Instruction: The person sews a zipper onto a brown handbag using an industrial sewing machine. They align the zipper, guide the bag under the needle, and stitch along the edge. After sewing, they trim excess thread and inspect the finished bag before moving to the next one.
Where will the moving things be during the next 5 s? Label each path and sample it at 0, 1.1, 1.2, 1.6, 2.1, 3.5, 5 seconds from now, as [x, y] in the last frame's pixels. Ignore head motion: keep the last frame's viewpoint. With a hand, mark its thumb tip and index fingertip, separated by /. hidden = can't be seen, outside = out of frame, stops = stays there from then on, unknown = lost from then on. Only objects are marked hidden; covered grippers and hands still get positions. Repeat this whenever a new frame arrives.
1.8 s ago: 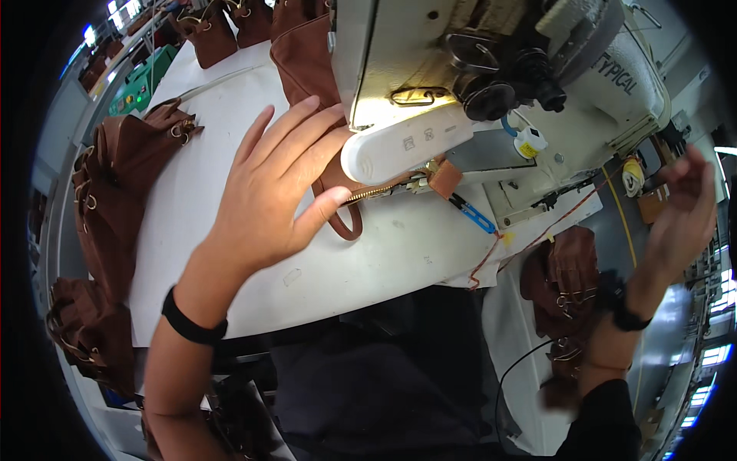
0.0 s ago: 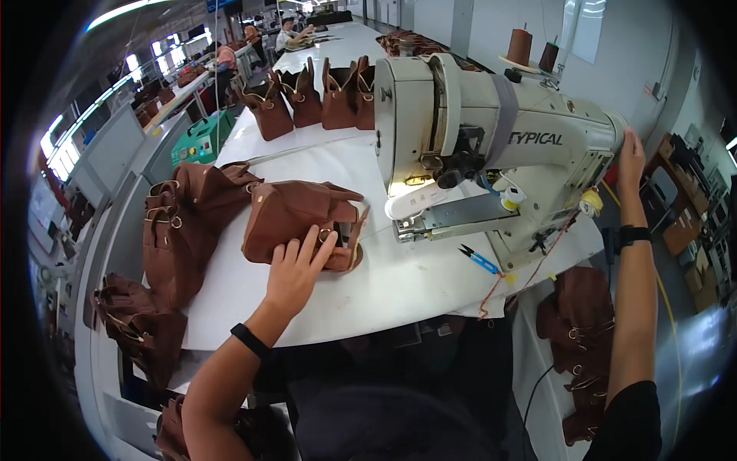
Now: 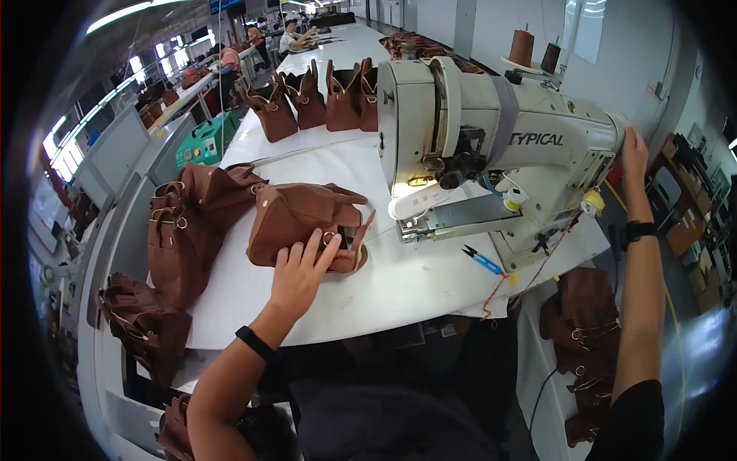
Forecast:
brown handbag with gold zipper: [307, 226] [300, 244] [301, 246] [304, 246] [303, 244] [271, 252] [267, 253]
blue thread snips: [484, 260] [471, 252] [473, 257] [403, 281] [378, 276] [469, 270] [474, 270]
left hand: [314, 266]/[335, 236] [314, 294]/[320, 269] [315, 295]/[321, 272] [313, 295]/[321, 272] [313, 294]/[321, 272] [274, 322]/[225, 296] [265, 327]/[230, 306]
right hand: [626, 120]/[623, 122] [479, 258]/[472, 246] [480, 261]/[474, 249] [403, 276]/[398, 280] [370, 278]/[373, 281] [459, 269]/[462, 264] [464, 268]/[467, 264]

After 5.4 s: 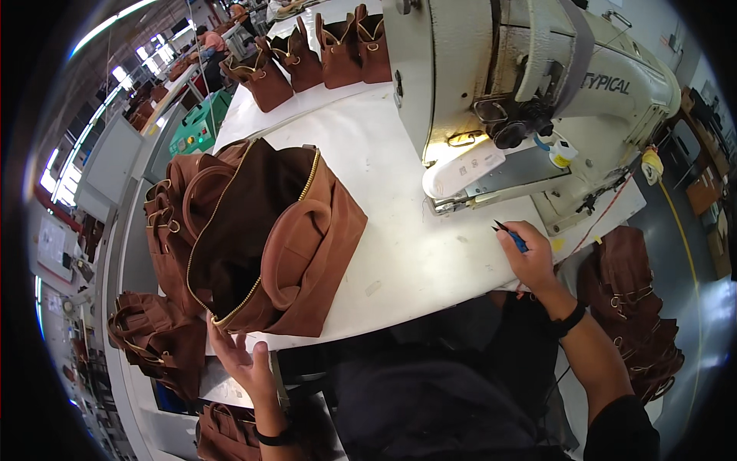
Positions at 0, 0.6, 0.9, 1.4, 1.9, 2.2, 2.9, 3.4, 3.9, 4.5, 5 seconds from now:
brown handbag with gold zipper: [276, 240] [277, 240] [272, 244] [249, 266] [258, 266] [256, 266] [288, 218] [243, 100] [254, 80] [261, 83] [261, 83]
brown handbag with gold zipper: [228, 434] [228, 434] [228, 434] [228, 434] [228, 434] [228, 434] [228, 434] [228, 434] [228, 434] [228, 434] [256, 455]
blue thread snips: [514, 237] [515, 237] [523, 237] [521, 232] [521, 231] [520, 232] [513, 239] [515, 243] [548, 270] [534, 234] [527, 205]
left hand: [260, 342]/[211, 318] [220, 339]/[192, 304] [225, 307]/[232, 309] [221, 302]/[230, 305] [221, 296]/[229, 298] [215, 299]/[226, 301] [289, 276]/[278, 261] [242, 124]/[235, 123] [277, 100]/[250, 98] [249, 191]/[216, 152] [217, 447]/outside
right hand: [501, 236]/[504, 228] [502, 236]/[505, 228] [510, 234]/[512, 227] [512, 228]/[512, 222] [511, 227]/[512, 221] [510, 227]/[510, 223] [502, 238]/[505, 230] [503, 242]/[505, 236] [540, 266]/[540, 259] [526, 232]/[525, 226] [525, 205]/[523, 190]

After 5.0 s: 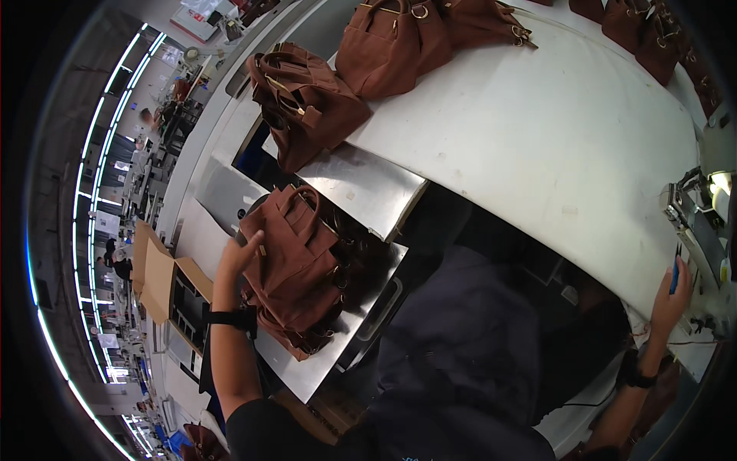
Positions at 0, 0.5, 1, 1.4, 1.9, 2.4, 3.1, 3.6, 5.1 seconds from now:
brown handbag with gold zipper: [288, 263] [224, 263] [457, 164] [548, 139] [537, 130] [511, 172] [516, 172] [516, 159] [618, 107]
left hand: [261, 233]/[239, 245] [184, 272]/[187, 276] [272, 150]/[275, 183] [404, 109]/[428, 109] [516, 281]/[525, 262] [519, 277]/[533, 278] [557, 268]/[561, 277] [533, 220]/[558, 228] [655, 120]/[655, 116]
right hand: [672, 270]/[680, 259] [670, 262]/[675, 249] [596, 326]/[610, 292] [613, 278]/[581, 270] [586, 232]/[588, 212] [546, 294]/[546, 275] [545, 295]/[548, 283] [575, 288]/[579, 276] [676, 186]/[691, 179]

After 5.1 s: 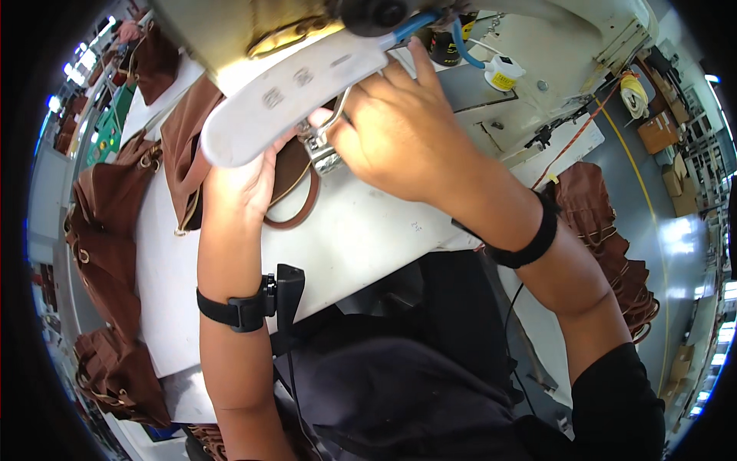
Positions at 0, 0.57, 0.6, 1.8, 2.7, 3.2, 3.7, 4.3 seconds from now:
brown handbag with gold zipper: [207, 150] [277, 182] [277, 182] [217, 168] [205, 170] [222, 158] [233, 163] [239, 184]
left hand: [255, 95]/[266, 81] [267, 74]/[288, 67] [267, 71]/[292, 65] [281, 162]/[285, 134] [287, 155]/[287, 153] [226, 174]/[228, 175] [292, 188]/[310, 177] [253, 138]/[247, 118]
right hand: [326, 119]/[348, 78] [319, 123]/[323, 90] [316, 119]/[323, 87] [376, 163]/[360, 144] [346, 120]/[357, 117] [316, 127]/[315, 107] [312, 112]/[322, 98] [320, 101]/[333, 100]

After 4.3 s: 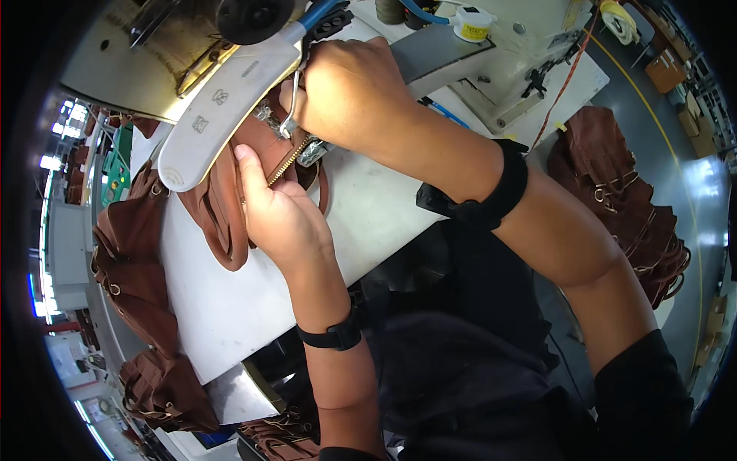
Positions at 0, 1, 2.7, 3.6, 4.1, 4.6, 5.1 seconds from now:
left hand: [236, 146]/[231, 128] [255, 168]/[257, 145] [276, 144]/[292, 143] [271, 142]/[291, 142] [272, 144]/[290, 143] [273, 146]/[294, 153] [275, 144]/[296, 153]
right hand: [296, 95]/[309, 91] [307, 87]/[314, 71] unknown

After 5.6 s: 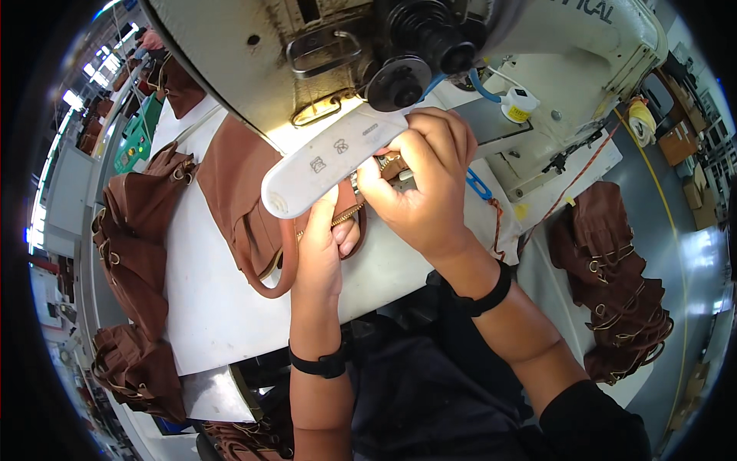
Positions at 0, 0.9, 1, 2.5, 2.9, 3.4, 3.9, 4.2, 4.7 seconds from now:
brown handbag with gold zipper: [253, 202] [261, 209] [263, 210] [260, 205] [245, 202] stops
left hand: [323, 173]/[345, 187] [317, 171]/[340, 202] [319, 169]/[341, 207] [338, 211]/[334, 187] [318, 212]/[334, 195] [335, 209]/[344, 196] [331, 204]/[339, 192] stops
right hand: [365, 157]/[387, 152] [392, 205]/[399, 192] [393, 219]/[397, 208] [370, 184]/[360, 198] [360, 193]/[351, 207] [364, 187]/[356, 202] [366, 178]/[354, 197] [365, 179]/[355, 200] [383, 165]/[382, 160]

